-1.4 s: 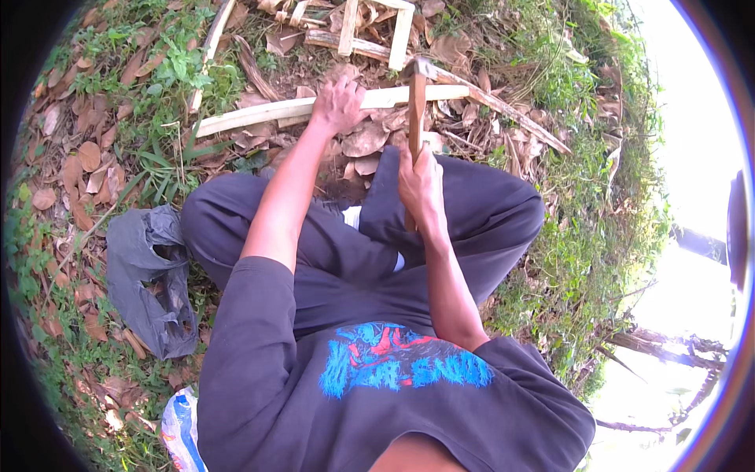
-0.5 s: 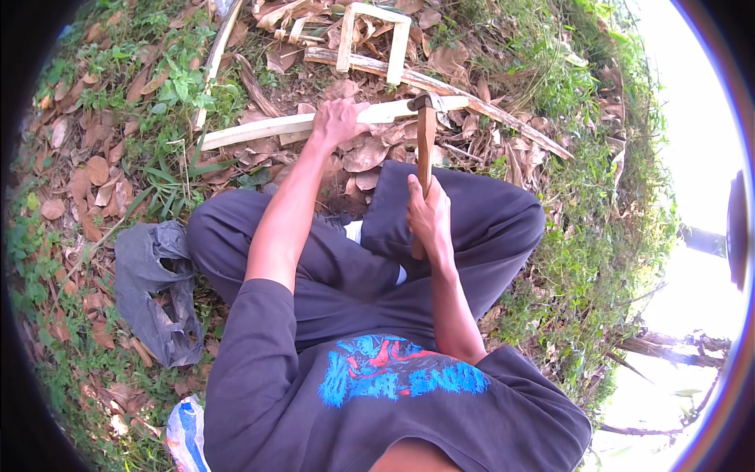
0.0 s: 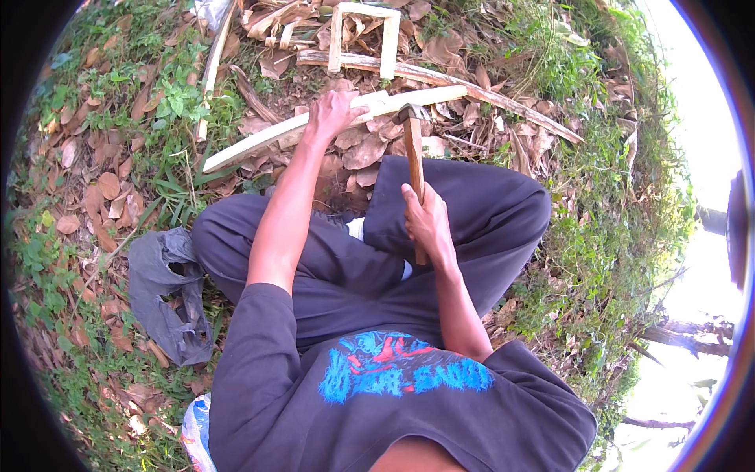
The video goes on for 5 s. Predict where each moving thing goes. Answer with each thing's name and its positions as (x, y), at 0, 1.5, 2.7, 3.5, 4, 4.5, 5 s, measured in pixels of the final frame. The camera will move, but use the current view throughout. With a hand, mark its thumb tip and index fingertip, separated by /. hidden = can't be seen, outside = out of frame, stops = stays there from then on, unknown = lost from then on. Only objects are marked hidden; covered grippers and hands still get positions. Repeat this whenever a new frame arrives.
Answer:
hammer with wooden handle: (415, 175) (400, 138) (401, 146) (400, 143) (415, 157) (397, 158) (395, 156)
long thin pale wooden strip: (295, 124) (295, 145) (303, 141) (303, 137) (297, 129) (315, 121) (326, 134)
left hand: (367, 109)/(354, 97) (365, 118)/(350, 102) (368, 119)/(351, 105) (366, 118)/(349, 104) (357, 102)/(348, 98) (355, 81)/(363, 92) (365, 94)/(370, 114)
right hand: (406, 187)/(412, 203) (389, 152)/(400, 161) (394, 161)/(405, 176) (394, 155)/(403, 169) (419, 158)/(412, 178) (396, 154)/(392, 175) (396, 155)/(397, 170)

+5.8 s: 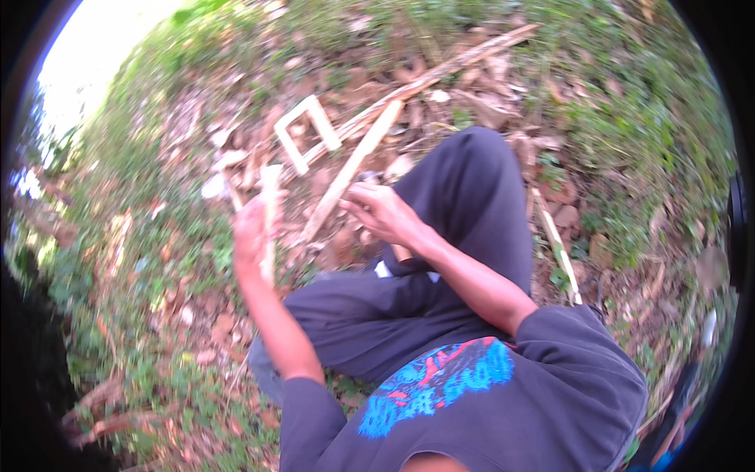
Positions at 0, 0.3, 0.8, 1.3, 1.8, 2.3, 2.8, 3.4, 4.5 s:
long thin pale wooden strip: (268, 234) (230, 244) (281, 264) (294, 263) (301, 263) (304, 263) stops
small pale wood offcut: (368, 186) (394, 150) (435, 97) stops
left hand: (258, 199)/(277, 193) (224, 212)/(231, 206) (280, 226)/(287, 234) (293, 228)/(298, 239) (302, 227)/(303, 236) (306, 229)/(307, 235) (310, 229)/(312, 232) (318, 229)/(315, 226) (323, 231)/(319, 220)
right hand: (345, 209)/(354, 206) (405, 110)/(415, 81) (406, 116)/(417, 107) (409, 117)/(417, 108) (408, 59)/(406, 62) (427, 78)/(424, 82) (437, 83)/(429, 83) (457, 81)/(446, 79) (455, 81)/(443, 80)

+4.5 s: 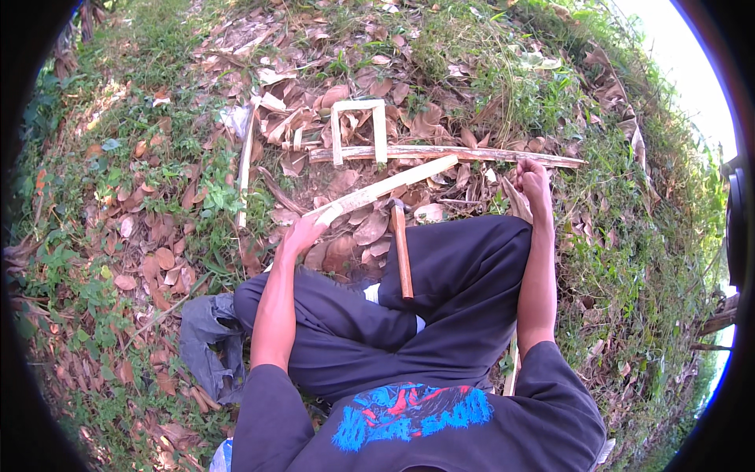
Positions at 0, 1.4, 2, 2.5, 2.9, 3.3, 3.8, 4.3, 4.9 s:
long thin pale wooden strip: (289, 248) (256, 226) (213, 247) (269, 254) (253, 265) (240, 255) (275, 250) stops
U-shaped wooden frame: (359, 125) (360, 123) (335, 227) (338, 253) stops
left hand: (325, 225)/(323, 213) (273, 182)/(270, 177) (218, 203)/(222, 194) (319, 226)/(308, 207) (299, 231)/(287, 218) (287, 203)/(277, 191) (341, 222)/(337, 203) (337, 228)/(337, 210) (333, 230)/(334, 208)
right hand: (523, 178)/(517, 172) (345, 138)/(332, 139) (346, 186)/(354, 169) (343, 231)/(355, 223) (340, 219)/(350, 213) (340, 229)/(348, 220) (345, 231)/(350, 218) (344, 232)/(351, 222) (341, 234)/(353, 226)

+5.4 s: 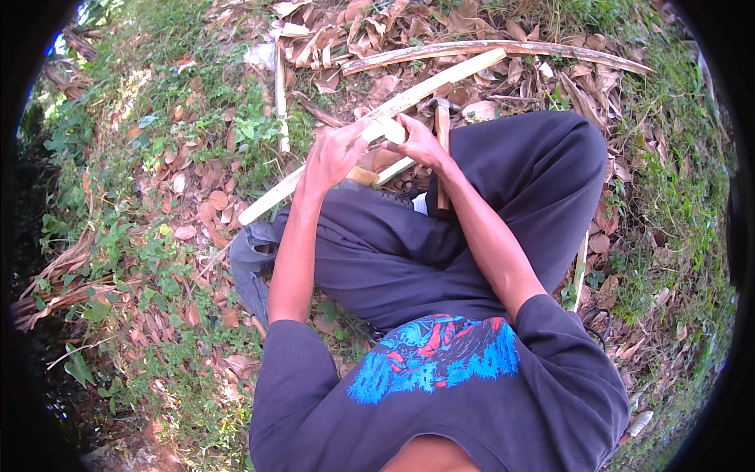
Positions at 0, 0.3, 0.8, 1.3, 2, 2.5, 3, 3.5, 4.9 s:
right hand: (381, 146)/(397, 134) (381, 146)/(396, 135) (375, 147)/(388, 123) (382, 142)/(387, 118) (386, 147)/(398, 121) (384, 145)/(385, 111) (382, 151)/(378, 117) (382, 150)/(378, 115) (386, 129)/(379, 117)

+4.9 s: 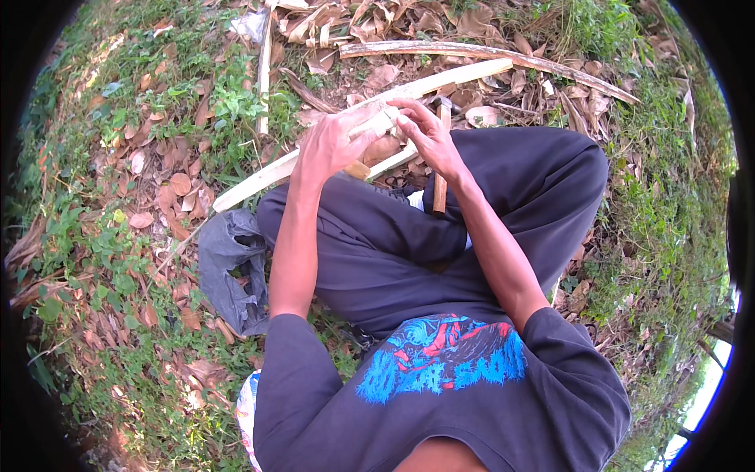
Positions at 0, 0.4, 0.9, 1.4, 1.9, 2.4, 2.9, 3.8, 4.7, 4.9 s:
long thin pale wooden strip: (302, 158) (302, 158) (300, 156) (302, 154) (303, 159) (307, 157) (304, 137) (309, 153) (296, 143) (274, 110)
U-shaped wooden frame: (377, 162) (378, 162) (377, 163) (376, 162) (377, 163) (378, 162) (377, 159) (378, 159) (369, 143) (352, 102)
left hand: (374, 129)/(371, 110) (373, 132)/(372, 113) (374, 132)/(375, 110) (379, 134)/(378, 112) (373, 134)/(373, 110) (378, 129)/(378, 107) (388, 100)/(385, 83) (388, 125)/(385, 106) (360, 96)/(351, 110) (351, 59)/(344, 63)
right hand: (398, 120)/(389, 106) (396, 122)/(386, 107) (396, 117)/(385, 107) (385, 140)/(387, 108) (395, 137)/(389, 106) (395, 134)/(392, 100) (396, 135)/(415, 78) (397, 132)/(406, 90) (371, 106)/(378, 81) (360, 72)/(368, 45)

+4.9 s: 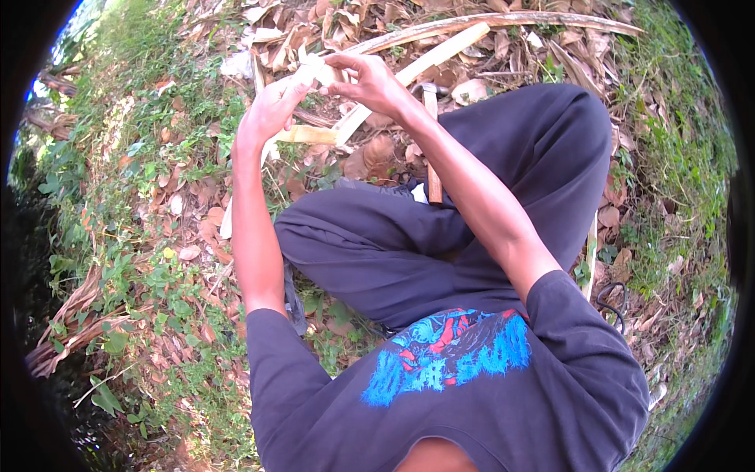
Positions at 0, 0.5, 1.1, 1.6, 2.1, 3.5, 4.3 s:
long thin pale wooden strip: (261, 147) (279, 126) (282, 131) (278, 140) (279, 143) (285, 133) (284, 133)
thick pale wooden plank: (412, 72) (412, 72) (406, 79) (418, 77) (477, 31) (469, 36) (469, 36)
U-shaped wooden frame: (332, 118) (332, 99) (330, 99) (330, 99) (330, 99) (350, 111) (352, 110)
left hand: (310, 84)/(312, 86) (303, 57)/(307, 82) (302, 66)/(299, 68) (299, 71)/(298, 73) (303, 71)/(305, 74) (337, 78)/(332, 76) (339, 86)/(337, 75)
right hand: (324, 92)/(325, 63) (333, 70)/(334, 51) (395, 86)/(383, 71) (423, 100)/(411, 75) (419, 53)/(415, 22) (357, 96)/(362, 74) (353, 95)/(358, 76)

